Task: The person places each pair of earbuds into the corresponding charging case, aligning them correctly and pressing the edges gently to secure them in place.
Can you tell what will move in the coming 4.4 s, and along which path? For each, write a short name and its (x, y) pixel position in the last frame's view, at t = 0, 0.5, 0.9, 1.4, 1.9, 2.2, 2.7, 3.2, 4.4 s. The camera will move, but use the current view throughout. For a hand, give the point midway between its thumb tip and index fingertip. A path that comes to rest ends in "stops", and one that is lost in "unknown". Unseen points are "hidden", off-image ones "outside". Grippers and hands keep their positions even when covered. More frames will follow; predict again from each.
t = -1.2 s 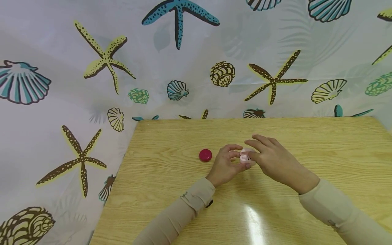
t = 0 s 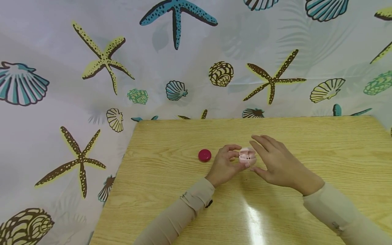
left hand: (246, 160) (247, 161) (247, 159) (248, 159) (248, 157) (247, 154) (244, 153) stops

